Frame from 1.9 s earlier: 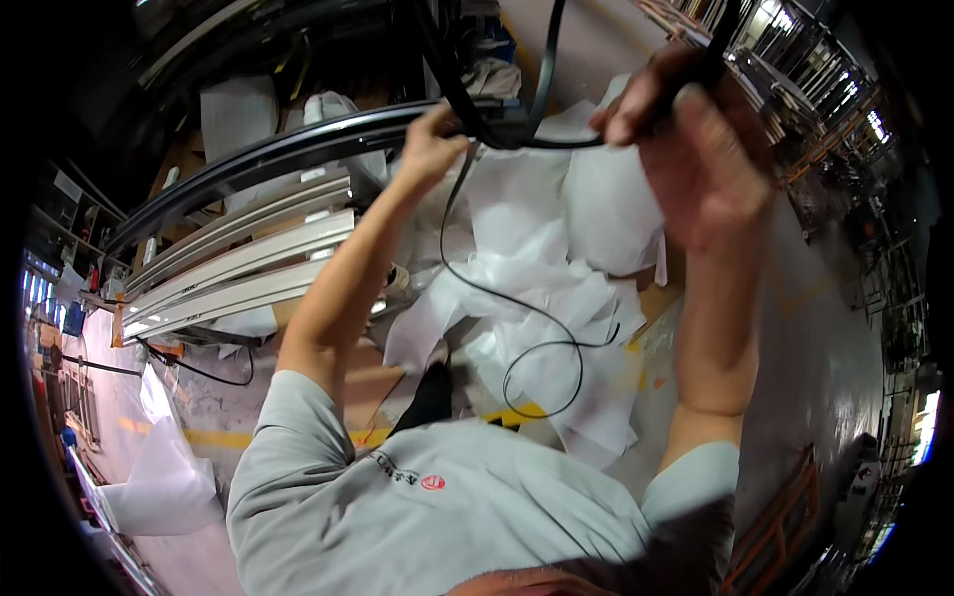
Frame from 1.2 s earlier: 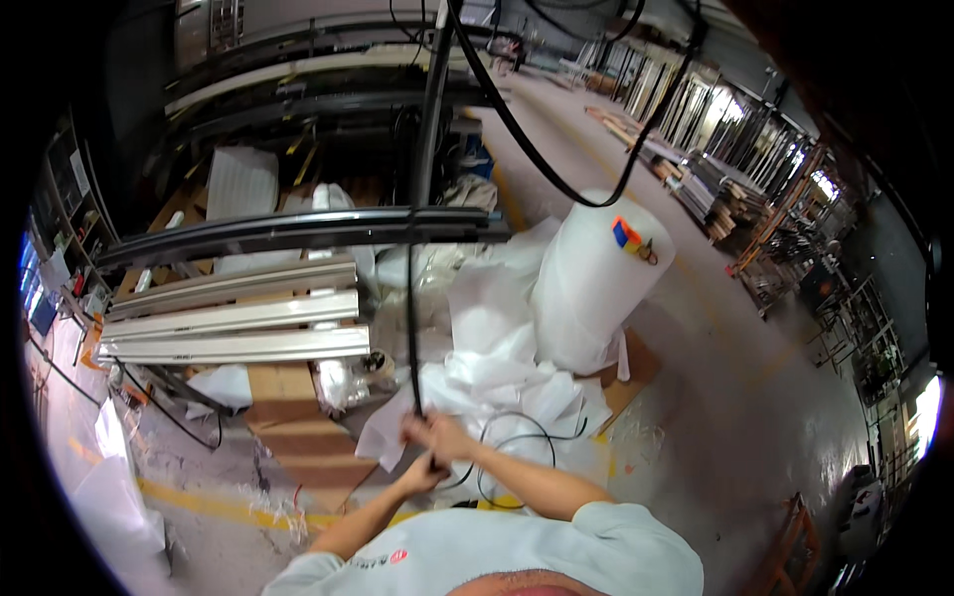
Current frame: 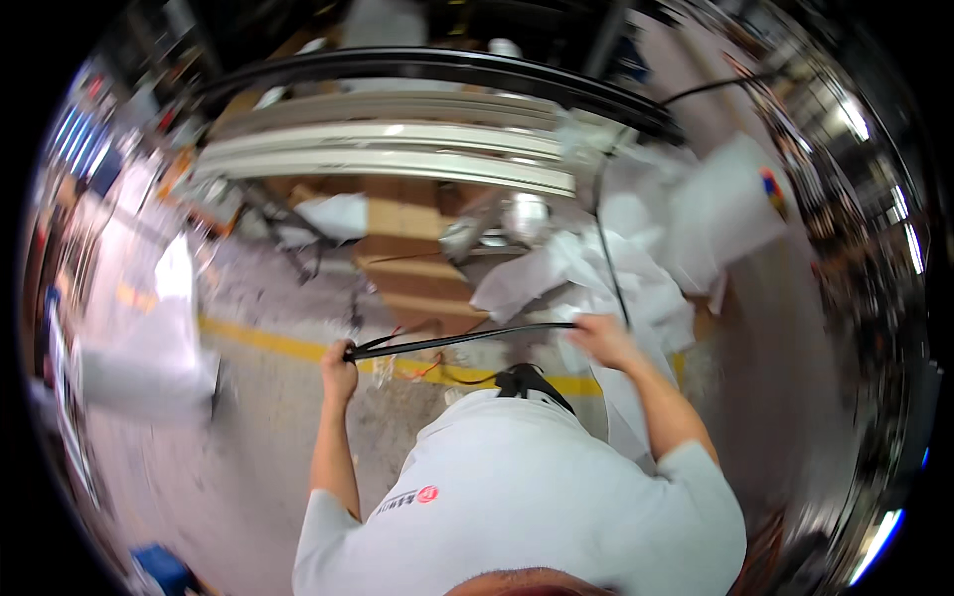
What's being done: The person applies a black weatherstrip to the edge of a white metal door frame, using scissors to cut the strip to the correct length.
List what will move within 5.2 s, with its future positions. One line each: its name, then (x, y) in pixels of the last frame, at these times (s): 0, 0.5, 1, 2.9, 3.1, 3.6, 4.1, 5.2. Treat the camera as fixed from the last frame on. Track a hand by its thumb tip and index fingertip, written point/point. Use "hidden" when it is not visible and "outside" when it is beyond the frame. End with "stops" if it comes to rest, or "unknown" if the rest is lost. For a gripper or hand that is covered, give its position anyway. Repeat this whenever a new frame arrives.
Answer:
long black rubber weatherstrip: (462, 338) (473, 339) (384, 257) (337, 97) (360, 93) (335, 111) (317, 124) (218, 115)
black rubber weatherstrip: (310, 268) (310, 268) (310, 268) (310, 268) (310, 268) (310, 268) (310, 268) (273, 219)
left hand: (345, 357)/(351, 345) (268, 354)/(269, 342) (366, 288)/(364, 280) unknown
right hand: (567, 337)/(573, 333) (754, 285)/(771, 288) (436, 261)/(420, 240) (339, 100)/(347, 105) (329, 100)/(339, 103) (327, 116)/(335, 116) (322, 131)/(329, 129) (223, 117)/(220, 111)

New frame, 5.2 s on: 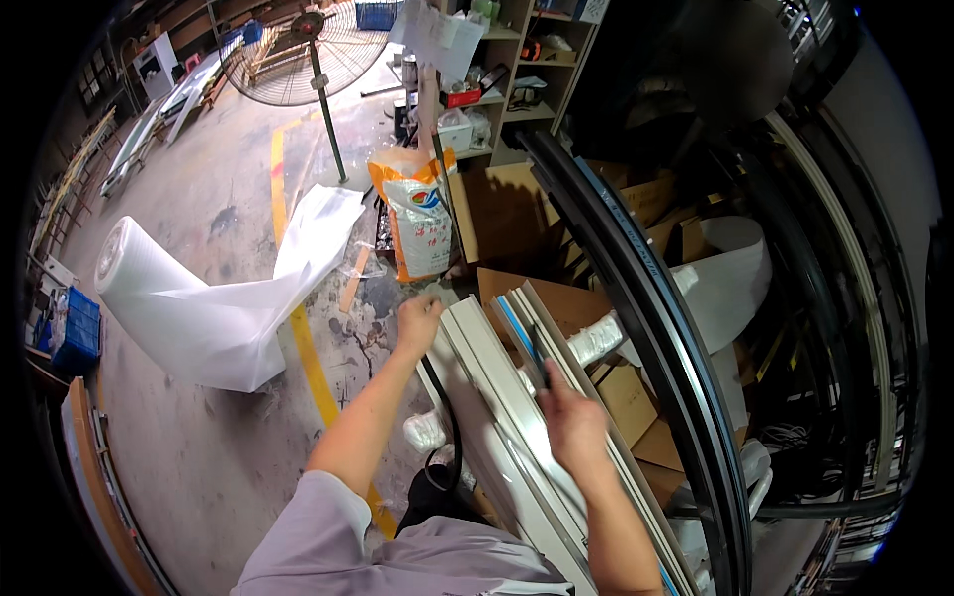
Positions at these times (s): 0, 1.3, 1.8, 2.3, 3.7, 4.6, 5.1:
long black rubber weatherstrip: (543, 372) (453, 334) (458, 349) (459, 351) (461, 357) (515, 409) (516, 409)
black rubber weatherstrip: (455, 432) (443, 402) stops
left hand: (438, 304)/(438, 300) (450, 324)/(446, 329) (454, 342)/(453, 347) (455, 344)/(453, 352) (453, 348)/(447, 354) (458, 348)/(461, 351) (456, 353)/(459, 353)
right hand: (547, 403)/(552, 368) (465, 364)/(464, 336) (462, 363)/(466, 347) (463, 367)/(465, 340) (460, 363)/(469, 364) (460, 353)/(467, 372) (465, 359)/(481, 378)

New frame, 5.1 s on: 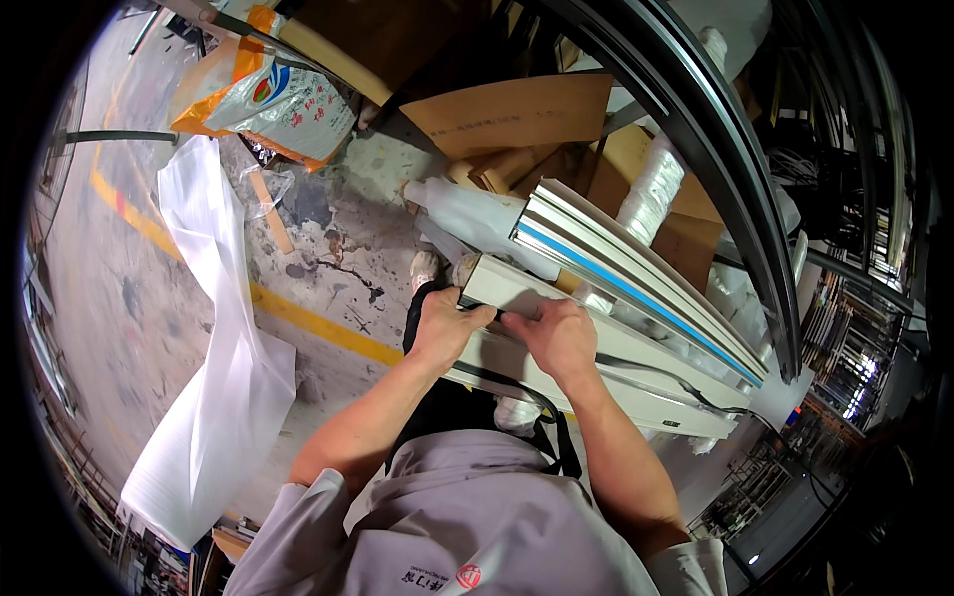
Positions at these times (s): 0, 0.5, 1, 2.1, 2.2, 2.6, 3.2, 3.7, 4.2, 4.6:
long black rubber weatherstrip: (611, 361) (606, 366) (625, 364) (680, 386) (686, 390) (696, 394) (720, 401) (713, 396) (712, 399) (719, 404)
left hand: (491, 312)/(490, 304) (490, 313)/(488, 298) (474, 297)/(468, 281) (602, 345)/(603, 327) (651, 393)/(659, 385) (680, 387)/(678, 383) (662, 360)/(661, 359) (655, 350)/(650, 350) (652, 363)/(649, 364) (706, 425)/(711, 417)
right hand: (511, 319)/(539, 323) (503, 317)/(533, 322) (511, 315)/(523, 320) (692, 382)/(693, 382) (689, 382)/(691, 382) (691, 389)/(692, 389) (741, 408)/(742, 405) (730, 410)/(732, 408) (728, 412)/(735, 401) (713, 422)/(723, 414)

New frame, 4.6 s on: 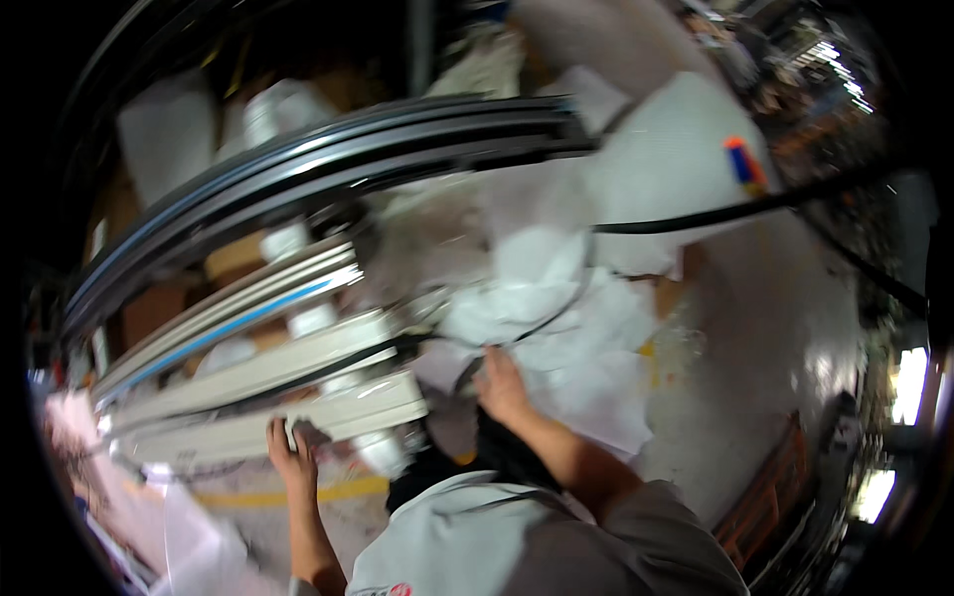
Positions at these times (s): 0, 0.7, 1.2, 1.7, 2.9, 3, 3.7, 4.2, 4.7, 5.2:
long black rubber weatherstrip: (276, 390) (281, 388) (255, 414) hidden (249, 391) (252, 388) (255, 389) (253, 383) (253, 368) (229, 361)
yellow-handled scissors: hidden (764, 187) (748, 184) (742, 185) (478, 445) (449, 418) (430, 397) (449, 386) (600, 397) (753, 194)
left hand: (294, 432)/(281, 418) (354, 372)/(348, 364) (434, 450)/(424, 443) (448, 463)/(438, 458) (371, 357)/(369, 348) (373, 356)/(369, 347) (374, 355)/(373, 348) (372, 355)/(372, 348) (363, 350)/(363, 348) (392, 415)/(382, 407)
right hand: (478, 378)/(491, 347) (675, 342)/(677, 343) (739, 196)/(743, 188) (741, 186)/(743, 185) (480, 449)/(477, 433) (451, 427)/(452, 414) (425, 387)/(434, 403) (439, 377)/(453, 394) (591, 369)/(587, 383) (719, 208)/(721, 211)

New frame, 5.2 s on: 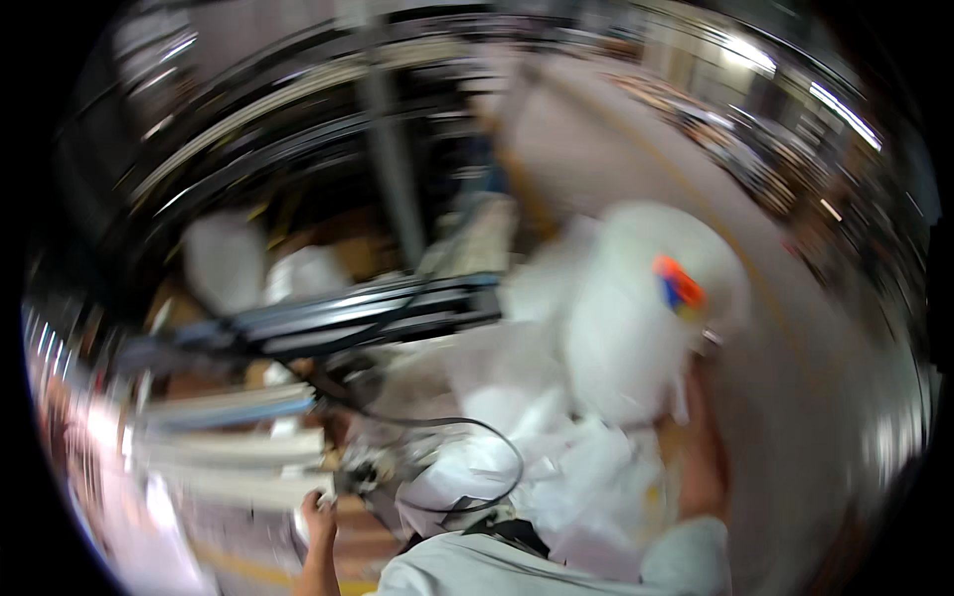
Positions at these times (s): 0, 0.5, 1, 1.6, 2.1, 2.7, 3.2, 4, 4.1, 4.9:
long black rubber weatherstrip: (246, 440) (229, 429) (229, 429) (229, 429) (229, 429) (229, 429) (229, 429) (228, 454) (223, 454) (214, 506)
black rubber weatherstrip: (167, 473) (167, 473) (167, 473) (167, 473) (167, 473) (139, 465) (146, 462) (152, 461) (151, 460) (132, 452)
left hand: (326, 503)/(322, 495) (386, 587)/(384, 586) outside outside (216, 586)/(222, 589) (136, 467)/(141, 468) (137, 454)/(143, 458) (146, 446)/(149, 443) (148, 446)/(151, 444) (124, 440)/(129, 433)
right hand: (667, 350)/(674, 352) (637, 324)/(644, 324) (504, 525)/(510, 521) (284, 558)/(288, 552) (190, 532)/(196, 532) (142, 465)/(146, 462) (135, 459)/(139, 459) (157, 446)/(159, 442) (153, 443)/(156, 441) (127, 449)/(133, 452)

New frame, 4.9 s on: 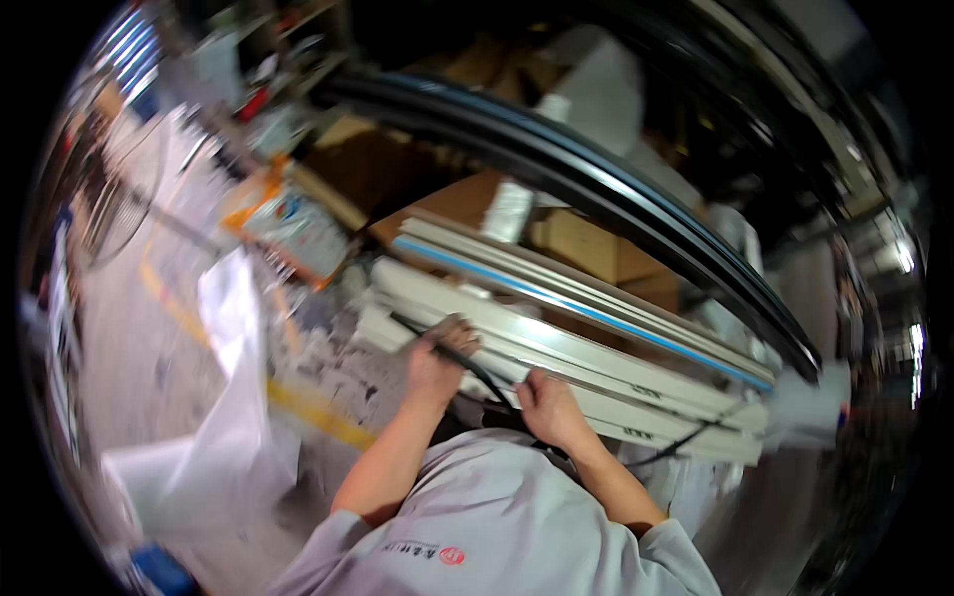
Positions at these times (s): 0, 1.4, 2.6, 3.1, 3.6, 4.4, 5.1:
long black rubber weatherstrip: (559, 444) (678, 477) (700, 475) (718, 476) (730, 469) (719, 460) (710, 441)
black rubber weatherstrip: (477, 371) (644, 443) (664, 462) (688, 476) (706, 468) (685, 455) (675, 434)
left hand: (435, 330)/(456, 317) (768, 568)/(750, 579) (786, 472)/(783, 478) (802, 467)/(796, 466) (809, 458)/(804, 462) (805, 464)/(797, 472) (787, 456)/(778, 465)
right hand: (517, 385)/(531, 390) (688, 594)/(703, 575) (771, 493)/(768, 489) (785, 486)/(782, 489) (795, 481)/(791, 485) (806, 479)/(798, 484) (791, 466)/(785, 473)

